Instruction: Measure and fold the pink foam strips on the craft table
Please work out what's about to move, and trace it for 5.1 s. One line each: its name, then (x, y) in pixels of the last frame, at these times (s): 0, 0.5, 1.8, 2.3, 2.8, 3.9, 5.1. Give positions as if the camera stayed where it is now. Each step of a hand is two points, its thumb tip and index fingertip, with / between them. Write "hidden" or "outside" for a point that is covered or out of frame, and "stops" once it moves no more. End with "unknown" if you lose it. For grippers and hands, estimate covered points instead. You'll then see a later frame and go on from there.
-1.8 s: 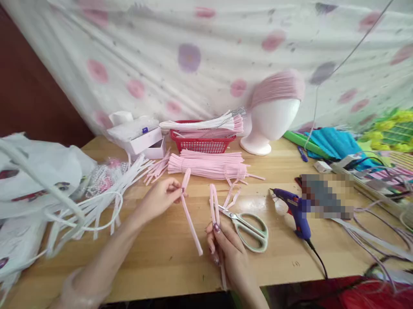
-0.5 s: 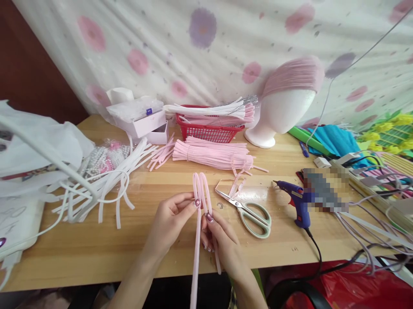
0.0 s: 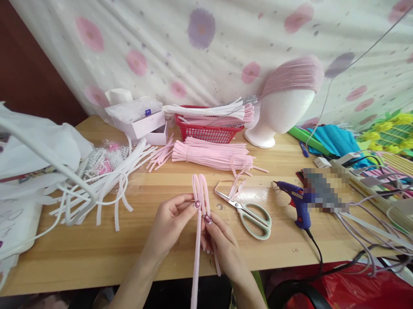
pink fuzzy strip: (199, 228) (200, 229) (165, 197) stops
pink fuzzy strip: (207, 209) (207, 209) (261, 206) (275, 210) (267, 209) (282, 208) (244, 193)
pink measuring tape: (236, 185) (236, 185) (236, 185) (236, 185) (236, 185) (233, 184) (216, 198)
left hand: (201, 201)/(203, 196) (201, 203)/(203, 200) (176, 186)/(173, 177) (231, 203)/(232, 201) (225, 199)/(227, 204) (234, 184)/(230, 178) (232, 205)/(222, 196)
right hand: (204, 215)/(202, 232) (205, 216)/(200, 233) (257, 210)/(246, 216) (268, 215)/(258, 224) (263, 213)/(257, 230) (275, 211)/(266, 228) (240, 207)/(225, 202)

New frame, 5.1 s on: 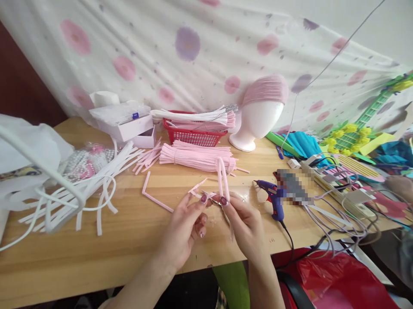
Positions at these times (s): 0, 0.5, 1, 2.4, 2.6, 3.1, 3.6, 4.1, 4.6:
pink fuzzy strip: (225, 188) (234, 193) (202, 198) (210, 193) (224, 196) (216, 200) (215, 201) (215, 202) (216, 197)
pink measuring tape: (201, 195) (179, 210) (181, 216) (189, 221) (188, 220) (195, 227) (196, 233) stops
left hand: (213, 198)/(207, 193) (181, 204)/(170, 198) (186, 210)/(176, 197) (189, 214)/(188, 209) (189, 218)/(185, 205) (198, 222)/(194, 202) (197, 225)/(197, 201) (195, 222)/(197, 203) (193, 225)/(196, 204)
right hand: (221, 201)/(209, 198) (226, 203)/(214, 210) (207, 213)/(205, 243) (197, 223)/(194, 230) (212, 207)/(209, 215) (202, 219)/(200, 227) (201, 223)/(202, 233) (200, 228)/(202, 235) (199, 229)/(200, 237)

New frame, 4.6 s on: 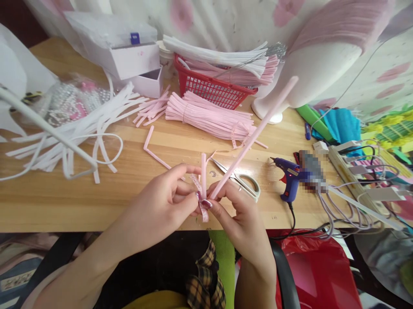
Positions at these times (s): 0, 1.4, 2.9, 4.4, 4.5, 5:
pink fuzzy strip: (233, 167) (193, 162) (200, 164) (196, 162) (197, 161) (194, 166)
pink measuring tape: (203, 203) (200, 193) (200, 190) (198, 190) (198, 190) (201, 191)
left hand: (200, 193)/(205, 170) (199, 180)/(201, 183) (184, 161)/(176, 155) (178, 164)/(173, 155) (179, 164)/(173, 154) (175, 160)/(166, 153)
right hand: (206, 198)/(207, 207) (200, 204)/(190, 200) (211, 205)/(196, 208) (207, 202)/(197, 205) (208, 200)/(196, 203) (215, 193)/(193, 193)

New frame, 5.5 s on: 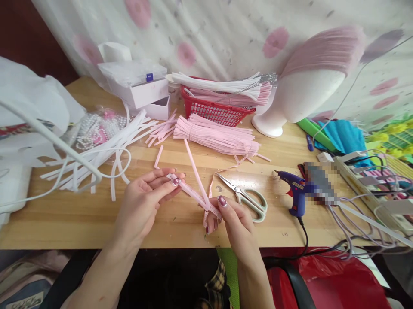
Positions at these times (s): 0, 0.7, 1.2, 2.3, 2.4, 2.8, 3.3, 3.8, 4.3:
pink measuring tape: (210, 207) (208, 200) (210, 203) (209, 210) (209, 210) (207, 210) (208, 206) (214, 199) (214, 196)
left hand: (181, 180)/(175, 172) (177, 178)/(169, 174) (181, 179)/(170, 174) (183, 180)/(174, 175) (184, 181)/(175, 175) (184, 180)/(176, 175) (190, 196)/(198, 190) (206, 204)/(212, 209) (204, 204)/(211, 210)
right hand: (218, 196)/(199, 211) (204, 206)/(192, 207) (201, 209)/(194, 212) (213, 204)/(196, 212) (212, 204)/(196, 213) (212, 205)/(196, 215) (212, 203)/(198, 213) (213, 213)/(201, 222) (212, 215)/(204, 226)

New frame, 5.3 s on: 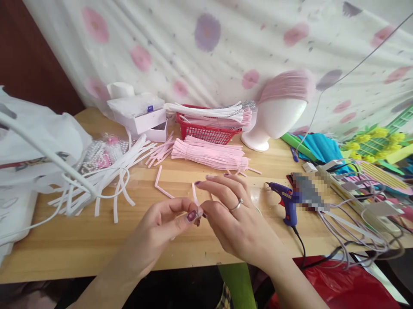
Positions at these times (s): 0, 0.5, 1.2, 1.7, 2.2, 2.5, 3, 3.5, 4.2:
pink fuzzy strip: (199, 209) (196, 215) (206, 216) (198, 212) (193, 206) (189, 206) (185, 227) (181, 227) (213, 200)
pink measuring tape: (212, 196) (231, 185) stops
left hand: (198, 211)/(198, 217) (197, 218)/(198, 221) (205, 213)/(202, 215) (200, 211)/(197, 211) (199, 198)/(196, 195) (187, 192)/(185, 187) (179, 190)/(188, 195) (174, 186)/(176, 194) (156, 176)/(152, 174)
right hand: (211, 206)/(200, 214) (204, 213)/(192, 217) (217, 219)/(208, 226) (209, 221)/(197, 226) (191, 214)/(181, 212) (187, 217)/(176, 191) (188, 220)/(172, 198) (186, 225)/(180, 252) (213, 205)/(215, 229)

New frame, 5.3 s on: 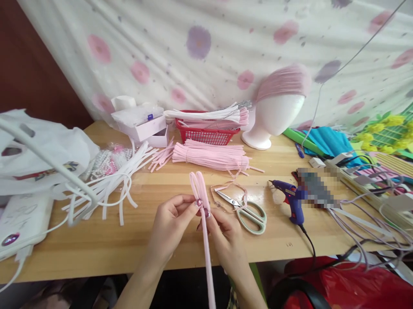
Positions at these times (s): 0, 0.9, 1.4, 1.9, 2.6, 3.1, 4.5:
pink fuzzy strip: (205, 227) (197, 231) (199, 231) (197, 228) (197, 224) (148, 204) (148, 204)
pink fuzzy strip: (205, 201) (200, 207) (199, 209) (197, 206) (195, 204) (197, 206) (191, 212)
left hand: (202, 199)/(201, 202) (198, 206)/(205, 207) (201, 204)/(203, 203) (198, 203)/(201, 200) (194, 198)/(198, 199) (203, 208)/(207, 212) (174, 192)/(182, 203)
right hand: (206, 210)/(196, 224) (200, 215)/(201, 236) (199, 220)/(191, 223) (200, 214)/(192, 217) (199, 211)/(192, 216) (203, 214)/(197, 219) (196, 221)/(186, 227)

